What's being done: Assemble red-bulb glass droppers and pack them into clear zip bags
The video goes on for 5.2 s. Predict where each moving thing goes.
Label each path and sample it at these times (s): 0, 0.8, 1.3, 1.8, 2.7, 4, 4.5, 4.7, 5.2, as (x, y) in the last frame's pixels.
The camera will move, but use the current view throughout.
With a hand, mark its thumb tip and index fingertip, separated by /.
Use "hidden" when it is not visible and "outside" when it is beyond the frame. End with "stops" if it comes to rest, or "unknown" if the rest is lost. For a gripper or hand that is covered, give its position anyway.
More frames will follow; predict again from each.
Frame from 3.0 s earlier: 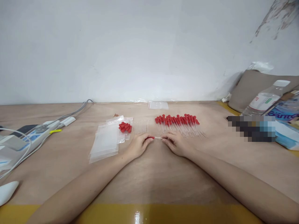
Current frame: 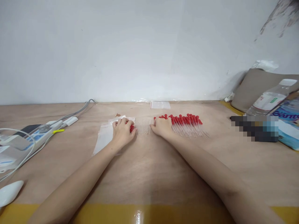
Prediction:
red rubber bulb: hidden hidden (153, 138) (151, 137) (152, 142) (156, 120) hidden hidden hidden
clear glass dropper tube: hidden hidden (167, 130) (160, 137) (160, 142) (158, 128) hidden hidden hidden
red rubber bulb: hidden hidden hidden hidden hidden hidden (128, 126) (128, 125) (147, 134)
left hand: (136, 128)/(133, 126) (129, 126)/(128, 126) (152, 139)/(155, 139) (154, 138)/(154, 140) (156, 144)/(156, 144) (134, 128)/(132, 123) (132, 125)/(131, 127) (131, 122)/(132, 122) (138, 136)/(142, 136)
right hand: (152, 124)/(156, 126) (155, 122)/(156, 125) (172, 131)/(167, 129) (166, 139)/(165, 139) (166, 141)/(163, 142) (159, 120)/(161, 124) (149, 124)/(153, 126) (147, 124)/(151, 125) (149, 126)/(150, 125)

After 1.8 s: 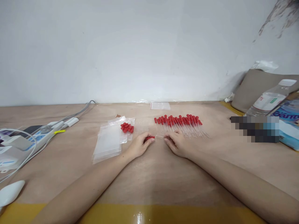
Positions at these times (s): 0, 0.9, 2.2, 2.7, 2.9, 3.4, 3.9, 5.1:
red rubber bulb: (151, 138) (152, 143) (156, 120) hidden hidden hidden hidden hidden
clear glass dropper tube: (160, 137) (160, 142) (158, 128) hidden hidden hidden hidden hidden
red rubber bulb: hidden hidden hidden (128, 126) (128, 125) (147, 135) (146, 137) (152, 138)
clear glass dropper tube: hidden hidden hidden hidden hidden hidden (166, 130) (162, 140)
left hand: (154, 139)/(154, 140) (156, 145)/(156, 144) (134, 128)/(132, 124) (132, 126)/(132, 128) (131, 122)/(132, 122) (138, 137)/(142, 136) (148, 137)/(149, 137) (155, 140)/(156, 139)
right hand: (166, 139)/(165, 139) (166, 141)/(163, 142) (159, 120)/(161, 125) (149, 124)/(153, 126) (148, 125)/(151, 126) (149, 127)/(150, 126) (171, 132)/(168, 130) (166, 143)/(162, 142)

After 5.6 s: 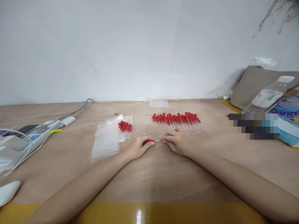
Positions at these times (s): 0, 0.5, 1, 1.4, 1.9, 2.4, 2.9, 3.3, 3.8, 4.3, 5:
red rubber bulb: (150, 141) (150, 143) (154, 127) (154, 120) hidden hidden hidden hidden hidden hidden hidden
clear glass dropper tube: (159, 141) (157, 143) (161, 133) (156, 127) hidden hidden hidden hidden hidden hidden hidden
red rubber bulb: hidden hidden hidden hidden (120, 122) (131, 120) (150, 136) (149, 137) (153, 144) (152, 144) (162, 117)
clear glass dropper tube: hidden hidden hidden hidden hidden (152, 119) (159, 137) (159, 138) (159, 144) (158, 143) hidden
left hand: (154, 143)/(155, 143) (155, 145)/(155, 145) (148, 137)/(148, 128) (137, 130)/(132, 124) (123, 122)/(124, 121) (131, 122)/(133, 118) (153, 139)/(146, 140) (153, 139)/(153, 136) (155, 146)/(156, 146) (155, 144)/(154, 145) (129, 122)/(127, 118)
right hand: (164, 140)/(161, 141) (161, 142)/(162, 147) (162, 134)/(166, 140) (158, 120)/(161, 125) (151, 124)/(153, 125) (156, 123)/(155, 122) (165, 140)/(162, 139) (164, 141)/(161, 140) (164, 143)/(161, 143) (162, 142)/(163, 146) (162, 119)/(164, 125)

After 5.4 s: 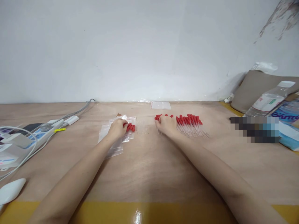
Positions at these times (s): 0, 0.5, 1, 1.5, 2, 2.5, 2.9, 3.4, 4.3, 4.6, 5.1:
red rubber bulb: (126, 124) (129, 123) (153, 137) (154, 139) (155, 141) (156, 144) (155, 144) (157, 134) hidden hidden hidden
clear glass dropper tube: hidden hidden (157, 121) (164, 140) (162, 141) (162, 144) (161, 144) (165, 137) hidden hidden hidden
red rubber bulb: hidden hidden hidden hidden hidden hidden hidden hidden (131, 126) (132, 121) (150, 135)
stack of clear zip bags: (106, 133) (111, 134) (117, 137) stops
left hand: (128, 124)/(129, 126) (130, 124)/(133, 122) (151, 138)/(155, 137) (156, 139)/(157, 139) (157, 141)/(158, 141) (159, 146)/(159, 145) (158, 146)/(159, 145) (152, 142)/(150, 124) (134, 126)/(133, 126) (132, 123)/(133, 121) (152, 137)/(152, 135)
right hand: (157, 121)/(160, 123) (149, 126)/(151, 127) (161, 124)/(161, 125) (170, 140)/(166, 139) (169, 141)/(164, 141) (168, 143)/(165, 144) (163, 144)/(165, 148) (166, 137)/(164, 141) (156, 122)/(160, 124) (154, 125)/(154, 125) (166, 132)/(163, 131)

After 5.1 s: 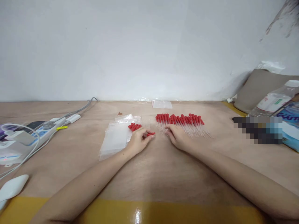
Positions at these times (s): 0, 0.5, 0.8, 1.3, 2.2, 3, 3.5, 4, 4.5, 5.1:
red rubber bulb: (151, 134) (153, 136) (153, 139) (153, 143) (171, 124) hidden hidden hidden hidden hidden
clear glass dropper tube: (163, 129) (162, 138) (161, 140) (161, 143) (176, 128) hidden hidden hidden hidden hidden
red rubber bulb: hidden hidden hidden hidden hidden (129, 125) (130, 122) (146, 133) (151, 137) (154, 142)
clear glass dropper tube: hidden hidden hidden hidden hidden hidden hidden (162, 128) (160, 137) (160, 142)
left hand: (153, 136)/(153, 134) (155, 138)/(155, 137) (156, 140)/(157, 141) (157, 144)/(158, 145) (144, 128)/(142, 123) (132, 124)/(133, 126) (130, 123)/(132, 122) (147, 134)/(149, 133) (154, 139)/(153, 138) (157, 143)/(158, 142)
right hand: (166, 131)/(164, 130) (167, 140)/(163, 139) (166, 140)/(163, 142) (166, 142)/(164, 144) (173, 126)/(174, 132) (153, 125)/(155, 125) (149, 125)/(148, 124) (169, 131)/(163, 130) (167, 139)/(162, 139) (166, 141)/(163, 143)

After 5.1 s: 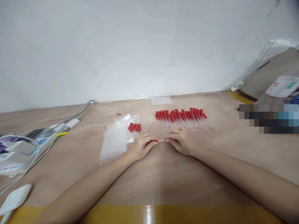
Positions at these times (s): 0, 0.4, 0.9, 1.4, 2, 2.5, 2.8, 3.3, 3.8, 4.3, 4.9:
red rubber bulb: (155, 141) (154, 143) (156, 141) (179, 108) hidden hidden hidden hidden hidden hidden hidden
red rubber bulb: hidden hidden hidden hidden (130, 123) (129, 118) (146, 129) (153, 135) (152, 135) (153, 140) (154, 143)
clear glass dropper tube: hidden hidden hidden hidden hidden hidden (159, 118) (162, 135) (162, 135) (161, 140) (161, 142)
left hand: (158, 142)/(159, 141) (158, 144)/(159, 143) (159, 143)/(159, 142) (132, 122)/(132, 121) (133, 125)/(133, 123) (132, 120)/(133, 116) (150, 130)/(144, 131) (155, 137)/(157, 135) (156, 137)/(157, 135) (157, 142)/(157, 142) (158, 144)/(159, 143)
right hand: (167, 140)/(164, 141) (166, 141)/(166, 146) (164, 141)/(166, 147) (182, 113)/(185, 117) (149, 122)/(151, 121) (147, 123)/(148, 121) (163, 121)/(159, 120) (168, 136)/(164, 136) (168, 138)/(165, 137) (167, 139)/(166, 141) (164, 141)/(166, 147)

